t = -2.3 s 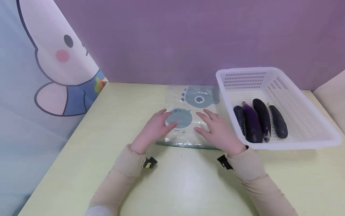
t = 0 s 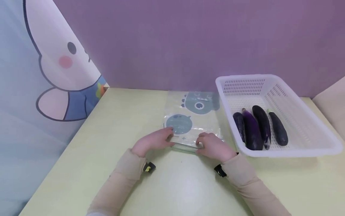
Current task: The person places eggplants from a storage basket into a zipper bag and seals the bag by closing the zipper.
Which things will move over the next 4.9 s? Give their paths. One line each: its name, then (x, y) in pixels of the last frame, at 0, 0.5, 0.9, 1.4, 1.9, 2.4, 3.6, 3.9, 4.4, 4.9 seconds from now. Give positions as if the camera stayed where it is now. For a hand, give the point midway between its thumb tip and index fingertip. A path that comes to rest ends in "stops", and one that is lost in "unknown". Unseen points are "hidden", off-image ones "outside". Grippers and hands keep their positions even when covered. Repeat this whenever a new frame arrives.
left hand: (172, 142) (170, 145) (170, 147) (170, 147) (171, 144) (172, 142) (174, 135) stops
right hand: (195, 149) (200, 148) (199, 144) (198, 140) (199, 135) (199, 132) stops

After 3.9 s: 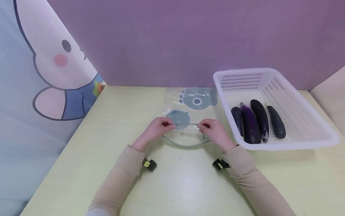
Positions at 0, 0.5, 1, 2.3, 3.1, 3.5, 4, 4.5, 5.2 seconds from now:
right hand: (197, 127) (197, 127) (197, 128) (196, 128) (197, 127) (197, 127) (197, 128) (197, 126) (204, 123)

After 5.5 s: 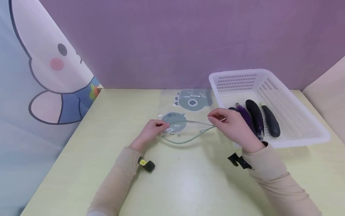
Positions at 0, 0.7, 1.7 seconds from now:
right hand: (207, 118) (223, 106) (253, 90)

